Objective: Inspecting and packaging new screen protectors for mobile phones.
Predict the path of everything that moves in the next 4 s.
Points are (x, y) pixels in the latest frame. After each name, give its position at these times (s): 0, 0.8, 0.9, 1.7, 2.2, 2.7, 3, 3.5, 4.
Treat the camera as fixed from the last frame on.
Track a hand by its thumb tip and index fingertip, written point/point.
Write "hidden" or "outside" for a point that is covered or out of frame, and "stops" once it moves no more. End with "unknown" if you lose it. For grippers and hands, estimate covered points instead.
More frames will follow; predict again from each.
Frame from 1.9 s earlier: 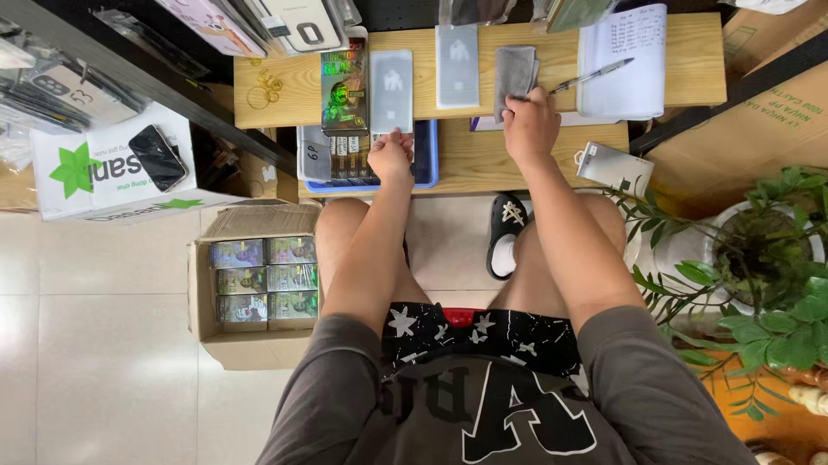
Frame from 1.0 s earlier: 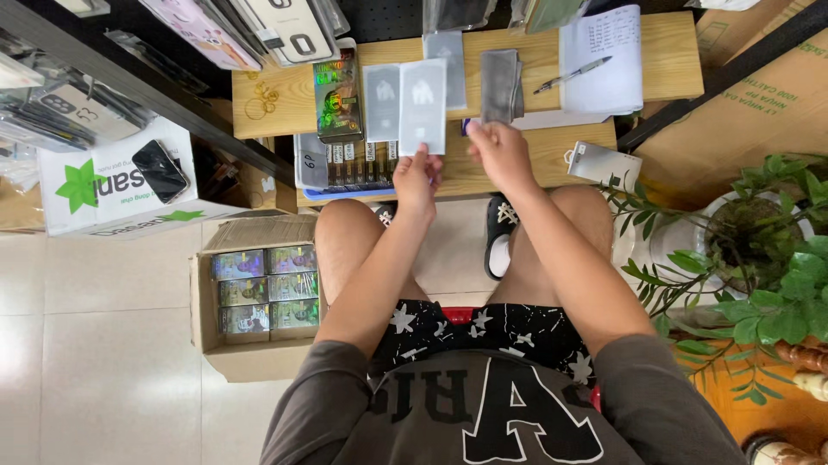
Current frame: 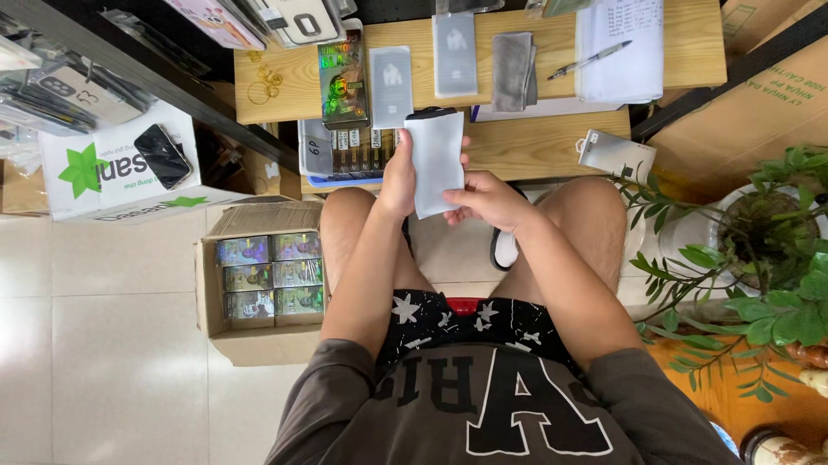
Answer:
translucent white sleeve: (436, 164) (474, 217) (476, 224) (488, 226) (468, 213) (461, 189) (455, 190) (428, 182) (427, 185)
black screen protector with gorilla print: (435, 158) (477, 202) (482, 205) (545, 151) (478, 195) (467, 180) (462, 184) (437, 169) (437, 169)
left hand: (424, 116)/(470, 140) (487, 188)/(499, 177) (491, 202)/(503, 180) (484, 212)/(529, 207) (457, 164)/(506, 187) (441, 146)/(490, 167) (437, 157)/(479, 156) (408, 144)/(452, 141) (406, 138)/(460, 137)
right hand: (443, 194)/(441, 198) (512, 170)/(470, 136) (521, 180)/(471, 144) (611, 112)/(568, 86) (518, 149)/(487, 133) (515, 127)/(488, 113) (486, 172)/(474, 127) (443, 219)/(424, 179) (441, 263)/(416, 223)

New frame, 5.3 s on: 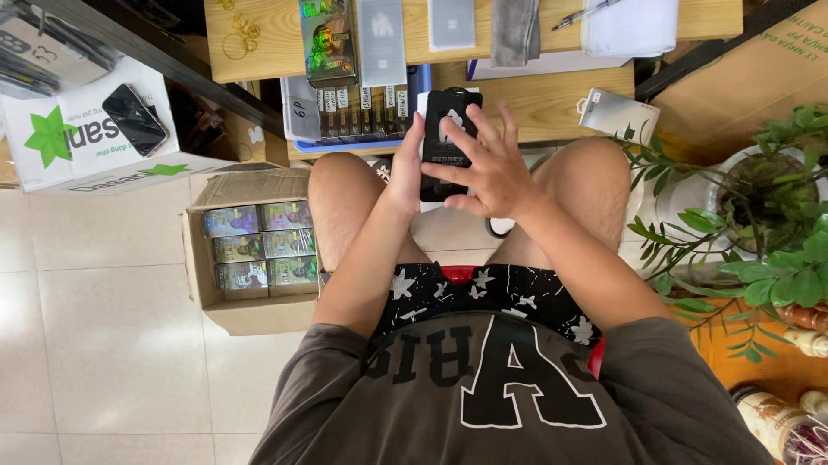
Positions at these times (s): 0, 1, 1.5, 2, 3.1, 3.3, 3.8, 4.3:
translucent white sleeve: (428, 152) (445, 158) (439, 155) (417, 141) (399, 132) (399, 133) (410, 124) (434, 152)
black screen protector with gorilla print: (448, 145) (461, 156) (451, 149) (433, 139) (395, 117) (399, 120) (421, 127) (456, 149)
left hand: (415, 100)/(467, 111) (439, 121)/(474, 119) (418, 116)/(473, 115) (401, 105)/(452, 102) (355, 93)/(383, 66) (358, 95)/(374, 67) (386, 98)/(401, 67) (431, 115)/(453, 89)
right hand: (445, 208)/(420, 170) (473, 152)/(469, 94) (484, 148)/(486, 89) (469, 179)/(461, 116) (459, 207)/(435, 162) (453, 211)/(430, 168) (439, 227)/(411, 187) (463, 193)/(437, 154)

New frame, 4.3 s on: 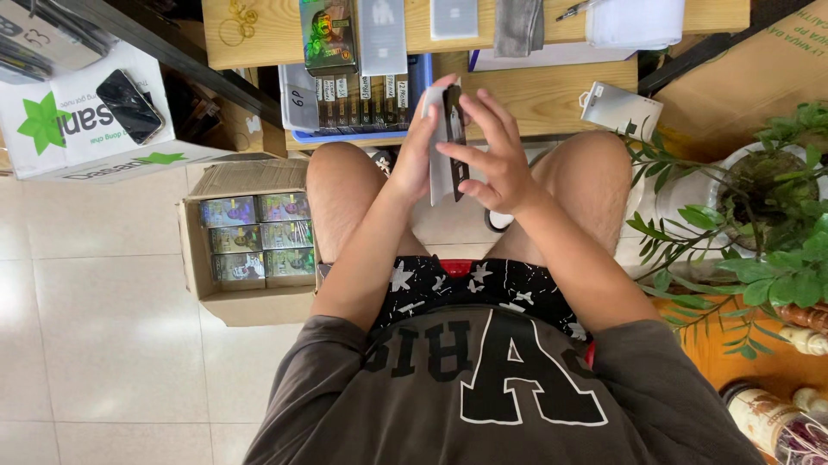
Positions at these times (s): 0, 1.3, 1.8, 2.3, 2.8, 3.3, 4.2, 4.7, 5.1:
translucent white sleeve: (435, 145) (436, 127) (430, 128) (433, 128) (435, 129) (433, 130) (434, 130) stops
black screen protector with gorilla print: (457, 142) (504, 119) (527, 114) (524, 108) (524, 108) (518, 112) (517, 110) (510, 111) (466, 135)
left hand: (432, 107)/(455, 81) (434, 106)/(451, 86) (424, 105)/(443, 93) (426, 104)/(445, 95) (429, 104)/(449, 98) (418, 100)/(451, 102) (414, 102)/(452, 98) (416, 101)/(454, 98) (434, 106)/(446, 81)
right hand: (464, 186)/(438, 146) (535, 109)/(492, 92) (567, 107)/(522, 87) (563, 97)/(520, 83) (563, 98)/(516, 84) (557, 104)/(509, 97) (553, 98)/(509, 87) (547, 94)/(497, 91) (462, 134)/(467, 104)

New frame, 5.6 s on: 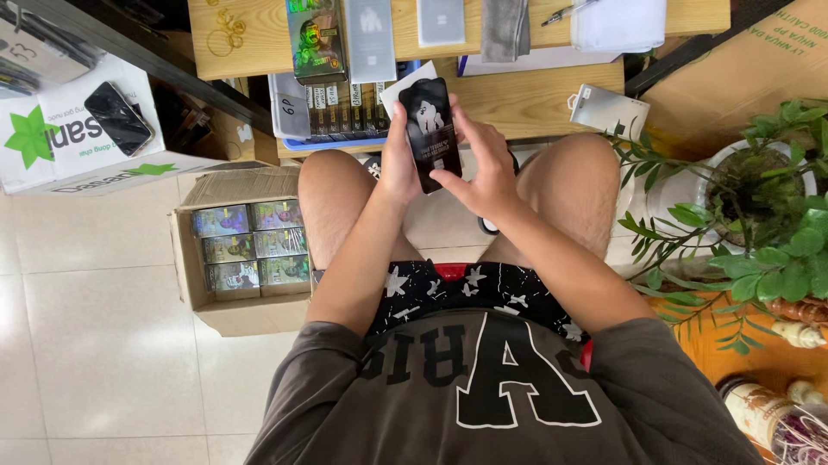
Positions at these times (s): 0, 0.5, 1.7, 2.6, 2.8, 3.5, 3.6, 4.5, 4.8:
translucent white sleeve: (417, 116) (423, 132) (426, 130) (441, 141) (435, 129) (376, 99) (404, 118) (432, 137) (416, 113)
black screen protector with gorilla print: (431, 134) (432, 141) (431, 144) (446, 154) (442, 148) (397, 120) (418, 132) (446, 153) (433, 141)
gray cleaning cloth: (505, 27) (505, 27) (505, 22) (445, 117) (439, 125) (447, 166) (497, 107) (453, 118) (433, 141)
left hand: (399, 102)/(443, 91) (394, 104)/(447, 99) (388, 103)/(457, 110) (435, 119)/(459, 112) (421, 118)/(455, 112) (360, 94)/(409, 77) (387, 98)/(430, 90) (435, 109)/(459, 112) (402, 108)/(447, 98)
right hand: (431, 170)/(461, 110) (493, 89)/(495, 77) (503, 33)/(516, 27) (445, 126)/(437, 113) (436, 141)/(422, 132) (467, 164)/(462, 148) (507, 119)/(512, 109) (455, 133)/(443, 115) (441, 160)/(416, 149)

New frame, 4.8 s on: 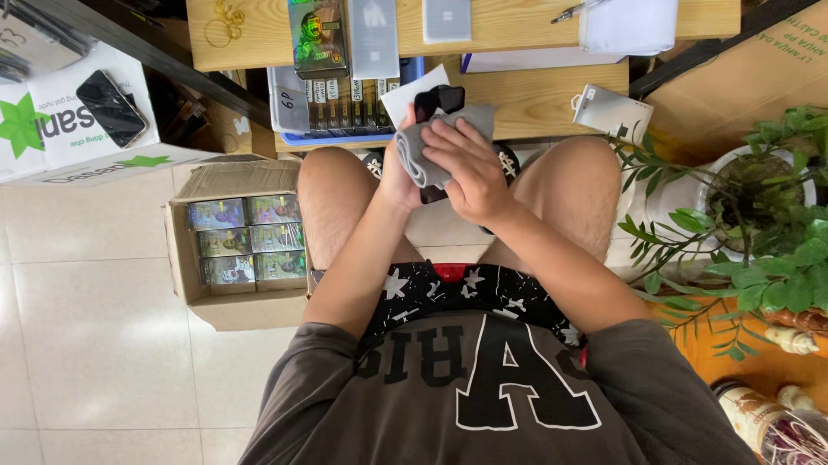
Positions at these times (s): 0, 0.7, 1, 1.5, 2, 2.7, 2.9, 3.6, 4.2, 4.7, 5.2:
translucent white sleeve: (422, 114) (375, 100) (391, 108) (402, 113) (405, 119) (435, 137) (449, 150) (454, 158) (459, 174) (469, 195) (467, 173)
black screen protector with gorilla print: (439, 142) (385, 112) (402, 121) (413, 126) (419, 136) (448, 154) (460, 165) (528, 141) (560, 111) (525, 109) (471, 153)
gray cleaning cloth: (441, 146) (484, 144) (539, 54) (524, 17) (537, 23) stops
left hand: (408, 108)/(453, 99) (338, 84)/(388, 60) (359, 88)/(415, 71) (372, 91)/(430, 78) (379, 95)/(442, 92) (420, 110)/(468, 120) (440, 117)/(488, 140) (452, 131)/(459, 142) (475, 172)/(475, 166) (486, 184)/(486, 179) (473, 151)/(471, 154)
right hand: (447, 163)/(422, 151) (508, 129)/(499, 121) (531, 60)/(548, 38) (546, 28)/outside (505, 49)/(500, 54) (469, 121)/(453, 95) (476, 121)/(454, 109) (583, 114)/(511, 82) (629, 73)/(573, 38) (584, 73)/(536, 44) (506, 97)/(468, 96)

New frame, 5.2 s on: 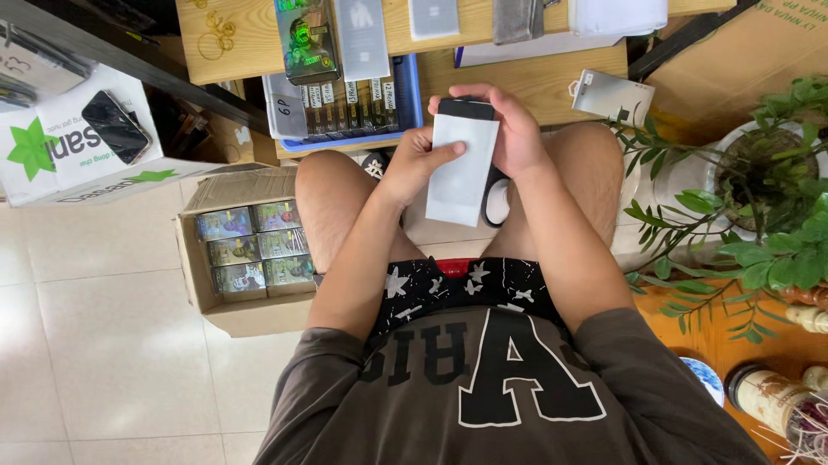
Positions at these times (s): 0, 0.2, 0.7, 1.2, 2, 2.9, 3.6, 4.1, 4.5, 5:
translucent white sleeve: (459, 169) (454, 163) (450, 162) (421, 114) (439, 106) (436, 97) (438, 99) (442, 103) (436, 101) (431, 99)
black screen protector with gorilla print: (462, 150) (455, 152) (450, 162) (421, 114) (439, 106) (436, 97) (438, 99) (442, 103) (436, 101) (431, 99)
left hand: (464, 148)/(462, 150) (458, 140)/(457, 141) (457, 137)/(455, 142) (401, 103)/(400, 97) (435, 113)/(407, 111) (401, 103)/(400, 97) (377, 93)/(389, 74) (434, 117)/(403, 111) (419, 106)/(402, 100) (406, 103)/(401, 100)
right hand: (491, 91)/(454, 92) (484, 97)/(462, 96) (477, 102)/(459, 117) (440, 150)/(449, 146) (437, 114)/(484, 108) (472, 95)/(480, 97) (469, 98)/(479, 96) (437, 113)/(484, 105) (451, 107)/(479, 108) (462, 97)/(470, 100)

